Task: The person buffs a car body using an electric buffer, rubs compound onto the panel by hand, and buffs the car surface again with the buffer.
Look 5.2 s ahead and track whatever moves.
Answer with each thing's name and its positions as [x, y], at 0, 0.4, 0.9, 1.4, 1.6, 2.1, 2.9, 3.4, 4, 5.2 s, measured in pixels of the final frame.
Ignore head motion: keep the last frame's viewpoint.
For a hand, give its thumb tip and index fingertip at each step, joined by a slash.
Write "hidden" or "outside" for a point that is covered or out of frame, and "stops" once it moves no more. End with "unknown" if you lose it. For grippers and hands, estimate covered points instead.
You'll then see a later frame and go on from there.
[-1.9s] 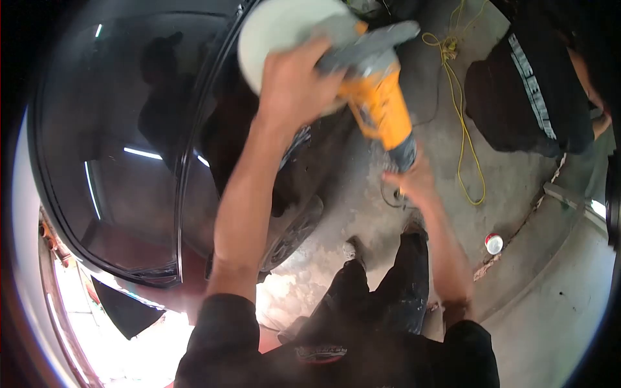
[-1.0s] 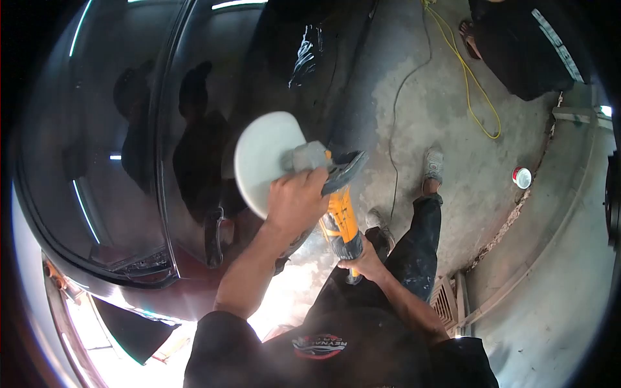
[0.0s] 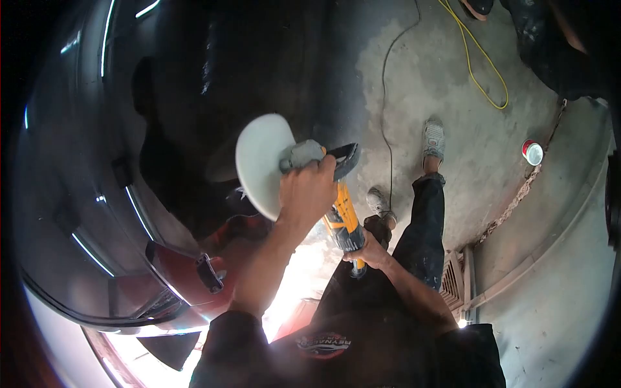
orange electric buffer with white pad: [332, 192] [359, 79] [348, 172] [348, 181] [355, 164] [375, 120] [397, 57] [363, 112] [373, 93] [368, 172]
left hand: [326, 179]/[324, 166] [364, 53]/[364, 40] [353, 143]/[354, 141] [358, 155]/[356, 154] [367, 137]/[364, 136] [387, 90]/[380, 89] [409, 26]/[402, 20] [374, 89]/[370, 87] [385, 70]/[380, 68] [366, 145]/[366, 141]
right hand: [343, 257]/[342, 231] [357, 168]/[357, 143] [352, 233]/[350, 223] [353, 242]/[352, 237] [359, 220]/[357, 216] [385, 176]/[381, 177] [387, 117]/[384, 114] [360, 164]/[357, 165] [374, 154]/[371, 153] [377, 230]/[374, 217]

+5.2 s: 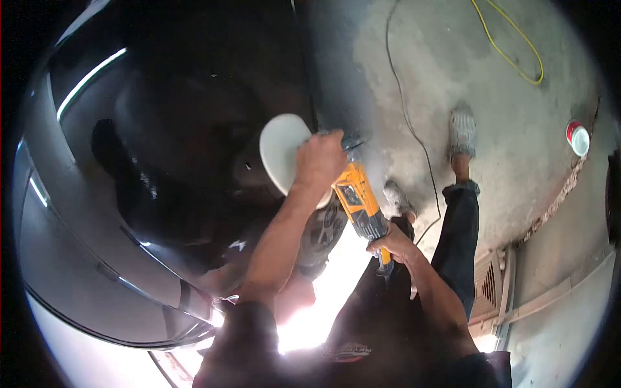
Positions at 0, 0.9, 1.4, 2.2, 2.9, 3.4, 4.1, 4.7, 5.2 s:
orange electric buffer with white pad: [348, 179] [351, 179] [342, 171] [338, 187] [357, 202] [382, 147] [351, 237] [317, 213] [324, 262]
left hand: [334, 148]/[336, 143] [336, 155]/[335, 139] [324, 157]/[318, 140] [316, 167]/[309, 156] [346, 196]/[340, 186] [386, 124]/[385, 120] [338, 243]/[335, 243] [298, 239]/[290, 240] [302, 286]/[298, 293]
right hand: [367, 248]/[367, 231] [369, 246]/[367, 221] [364, 246]/[365, 214] [361, 242]/[363, 220] [375, 262]/[375, 235] [388, 201]/[387, 189] [370, 274]/[371, 251] [348, 252]/[352, 224] [357, 283]/[358, 261]

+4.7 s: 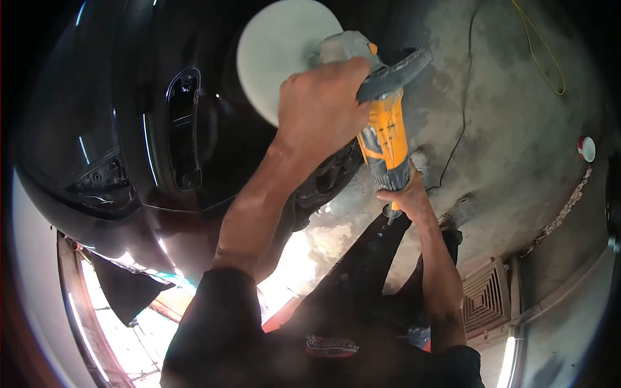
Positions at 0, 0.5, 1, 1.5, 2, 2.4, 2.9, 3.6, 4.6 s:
orange electric buffer with white pad: [375, 102] [343, 199] [327, 78] [291, 12] [182, 248] [108, 159] [102, 128] hidden [99, 267]
left hand: [359, 99]/[353, 87] [312, 218]/[302, 228] [249, 101]/[240, 80] [193, 29]/[176, 5] [138, 292]/[134, 304] [56, 221]/[56, 234] [58, 216]/[44, 210] unknown
right hand: [375, 200]/[387, 164] [370, 255]/[378, 222] [364, 197]/[382, 147] [349, 176]/[385, 129] [287, 301]/[290, 252] [277, 274]/[285, 197] [262, 254]/[269, 152] unknown

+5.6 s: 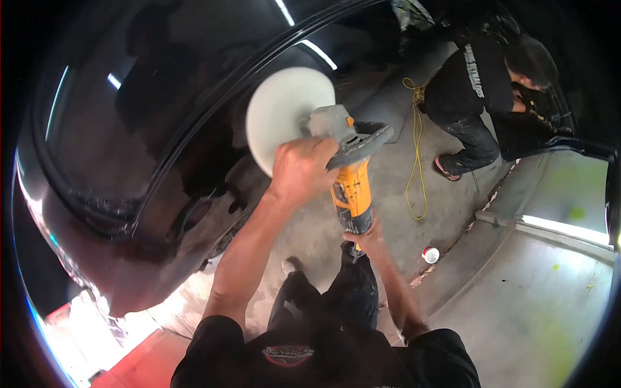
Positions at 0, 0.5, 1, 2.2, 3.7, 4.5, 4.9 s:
orange electric buffer with white pad: [347, 163] [418, 94] [322, 198] [316, 202] [379, 126] [349, 157] [348, 160]
left hand: [330, 160]/[329, 153] [421, 75]/[424, 65] [325, 195]/[324, 189] [324, 194]/[328, 189] [389, 115]/[396, 111] [362, 143]/[364, 137] [360, 147]/[361, 144]
right hand: [344, 235]/[361, 206] [390, 165]/[398, 150] [309, 255]/[318, 231] [297, 253]/[303, 231] [350, 184]/[361, 164] [325, 196]/[328, 186] [328, 199]/[329, 193]

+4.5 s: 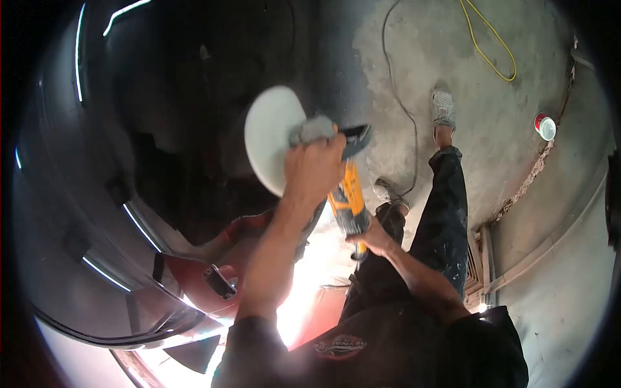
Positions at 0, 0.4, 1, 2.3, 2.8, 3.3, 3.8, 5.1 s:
orange electric buffer with white pad: [342, 173] [349, 158] [368, 82] [361, 131] [307, 131] [346, 74] [235, 268] [285, 334]
left hand: [337, 158]/[335, 142] [351, 135]/[351, 126] [371, 49]/[370, 36] [353, 132]/[340, 125] [194, 171]/[172, 235] [286, 62]/[263, 69] [161, 365]/[166, 383] [279, 365]/[274, 368]
right hand: [345, 239]/[346, 211] [355, 228]/[355, 211] [371, 154]/[370, 137] [373, 220]/[378, 182] [366, 223]/[373, 159] [374, 201]/[387, 148] [369, 271]/[376, 201] [340, 326]/[330, 308]

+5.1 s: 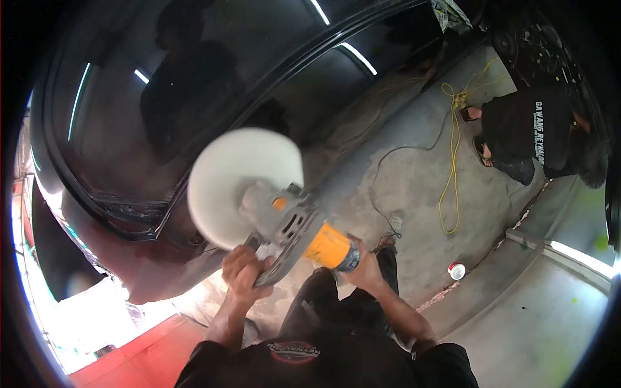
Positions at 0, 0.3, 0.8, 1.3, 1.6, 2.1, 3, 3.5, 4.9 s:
orange electric buffer with white pad: [301, 230] [401, 139] [424, 129] [249, 297] [235, 296] [349, 216] [313, 232] [451, 109] [413, 139]
left hand: [274, 261]/[264, 264] [374, 157]/[375, 143] [402, 142]/[402, 128] [220, 321]/[212, 327] [210, 318]/[206, 327] [330, 234]/[329, 226] [284, 253]/[287, 248] [456, 96]/[459, 83] [405, 132]/[409, 120]
right hand: [337, 264]/[349, 233] [401, 211]/[420, 182] [405, 213]/[426, 187] [285, 317]/[295, 291] [275, 310]/[278, 287] [340, 268]/[359, 243] [324, 275]/[339, 249] [419, 188]/[431, 170] [387, 213]/[404, 188]

